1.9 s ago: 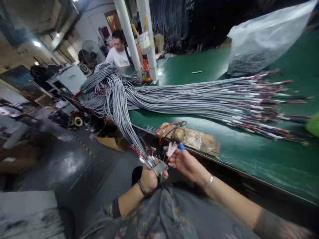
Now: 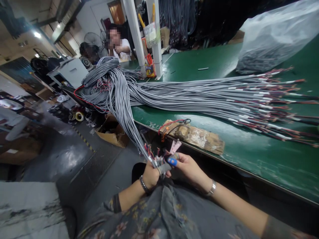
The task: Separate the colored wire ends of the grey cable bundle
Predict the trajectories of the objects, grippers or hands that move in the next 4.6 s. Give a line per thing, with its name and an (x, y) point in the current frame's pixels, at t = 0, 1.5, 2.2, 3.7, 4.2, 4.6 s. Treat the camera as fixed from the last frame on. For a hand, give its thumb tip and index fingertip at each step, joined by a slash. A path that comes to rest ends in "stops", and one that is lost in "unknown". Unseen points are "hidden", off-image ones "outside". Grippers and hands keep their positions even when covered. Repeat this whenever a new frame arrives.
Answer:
grey cable bundle with colored wire ends: (154, 161) (151, 155) (157, 151) (155, 154) (151, 155) (154, 153)
left hand: (171, 164)/(169, 170) (167, 158)/(166, 164) (173, 156)/(170, 161) (172, 156)/(170, 160) (167, 158)/(166, 162) (169, 155)/(169, 160)
right hand: (168, 159)/(171, 163) (179, 145)/(174, 152) (179, 139)/(169, 142) (177, 144)/(171, 148) (179, 145)/(172, 148) (179, 143)/(170, 147)

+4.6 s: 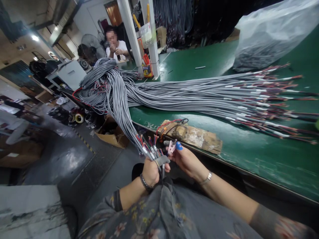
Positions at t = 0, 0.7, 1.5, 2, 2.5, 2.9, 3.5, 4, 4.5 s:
grey cable bundle with colored wire ends: (152, 154) (147, 158) (149, 161) (151, 173) (126, 177) (148, 164) (127, 164) (148, 166) (157, 166)
single grey cable: hidden hidden hidden hidden (173, 186) (169, 179) (167, 163) (166, 168) hidden
left hand: (167, 156)/(167, 161) (163, 161)/(163, 165) (164, 161)/(167, 162) (178, 180)/(180, 172) (133, 173)/(144, 179) (163, 162)/(167, 160) (138, 173)/(136, 181) (165, 164)/(168, 166) (172, 165)/(171, 177)
right hand: (177, 143)/(168, 147) (180, 145)/(171, 151) (188, 173)/(189, 182) (183, 184)/(179, 179) (188, 179)/(191, 179) (167, 172)/(166, 175) (198, 182)/(193, 182) (168, 171)/(164, 174) (172, 163)/(173, 166)

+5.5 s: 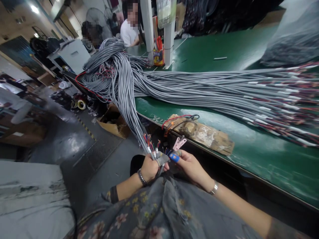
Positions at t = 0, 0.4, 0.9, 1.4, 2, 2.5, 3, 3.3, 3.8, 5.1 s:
grey cable bundle with colored wire ends: (153, 154) (151, 152) (159, 145) (156, 149) (157, 148) (156, 152) (156, 151) (156, 148) (158, 148) (157, 151)
left hand: (170, 154)/(167, 163) (169, 156)/(164, 163) (176, 156)/(168, 159) (175, 160)/(168, 164) (176, 153)/(171, 159) (175, 157)/(170, 164) (175, 155)/(170, 163) (175, 153)/(170, 159) (176, 155)/(170, 161) (177, 152)/(173, 162)
right hand: (170, 155)/(173, 159) (185, 149)/(177, 156) (184, 139)/(174, 143) (184, 138)/(176, 144) (184, 139)/(177, 145) (185, 136)/(175, 142) (181, 140)/(175, 145) (185, 138)/(173, 144) (185, 137)/(175, 141) (183, 139)/(177, 146)

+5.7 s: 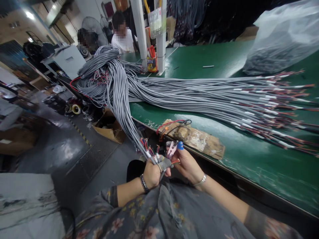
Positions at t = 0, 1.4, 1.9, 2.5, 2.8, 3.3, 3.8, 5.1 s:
grey cable bundle with colored wire ends: (153, 158) (153, 160) (152, 166) (154, 162) (156, 164) (147, 162) (150, 163) (155, 153)
left hand: (172, 158)/(169, 170) (170, 158)/(168, 169) (171, 165)/(167, 176) (170, 163)/(168, 172) (174, 173)/(169, 179) (162, 160)/(162, 169) (167, 165)/(164, 176) (173, 162)/(170, 167)
right hand: (176, 141)/(167, 148) (178, 142)/(168, 146) (170, 161)/(169, 164) (172, 167)/(170, 165) (164, 165)/(166, 167) (163, 159)/(165, 163) (160, 162)/(161, 164) (177, 143)/(170, 151)

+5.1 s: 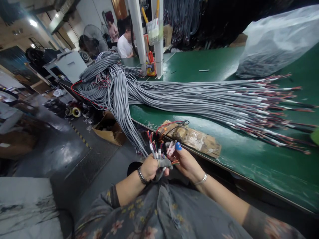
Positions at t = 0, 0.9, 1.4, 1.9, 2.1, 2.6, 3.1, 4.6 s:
grey cable bundle with colored wire ends: (155, 153) (152, 155) (153, 155) (150, 159) (150, 158) (151, 158) (152, 158) (152, 164)
left hand: (173, 162)/(170, 166) (169, 156)/(167, 164) (170, 157)/(167, 165) (167, 160)/(167, 167) (167, 158)/(166, 166) (168, 158)/(168, 166) (169, 157)/(167, 166) (169, 164)/(167, 175)
right hand: (176, 143)/(170, 151) (178, 143)/(170, 150) (177, 141)/(168, 146) (176, 145)/(168, 147) (175, 145)/(169, 149) (176, 144)/(168, 147) (177, 141)/(169, 145) (164, 162)/(166, 165)

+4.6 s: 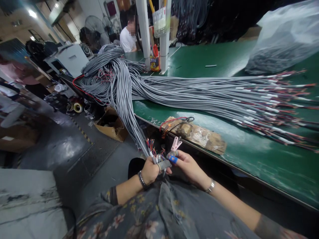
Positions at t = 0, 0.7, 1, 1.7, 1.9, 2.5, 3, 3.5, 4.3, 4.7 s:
grey cable bundle with colored wire ends: (155, 159) (154, 158) (154, 158) (151, 156) (150, 155) (151, 150) (155, 147) (153, 153) (157, 152) (154, 156)
left hand: (172, 159)/(170, 170) (170, 159)/(167, 169) (171, 159)/(168, 168) (166, 155)/(165, 163) (165, 154)/(163, 163) (168, 154)/(166, 160) (172, 154)/(169, 159) (170, 159)/(168, 164) (174, 153)/(171, 160) (172, 155)/(170, 164)
right hand: (167, 157)/(169, 160) (165, 157)/(168, 160) (165, 158)/(169, 161) (165, 155)/(167, 160) (166, 157)/(168, 160) (180, 141)/(172, 149) (179, 137)/(173, 144) (182, 137)/(172, 144) (182, 137)/(169, 140) (183, 138)/(172, 143)

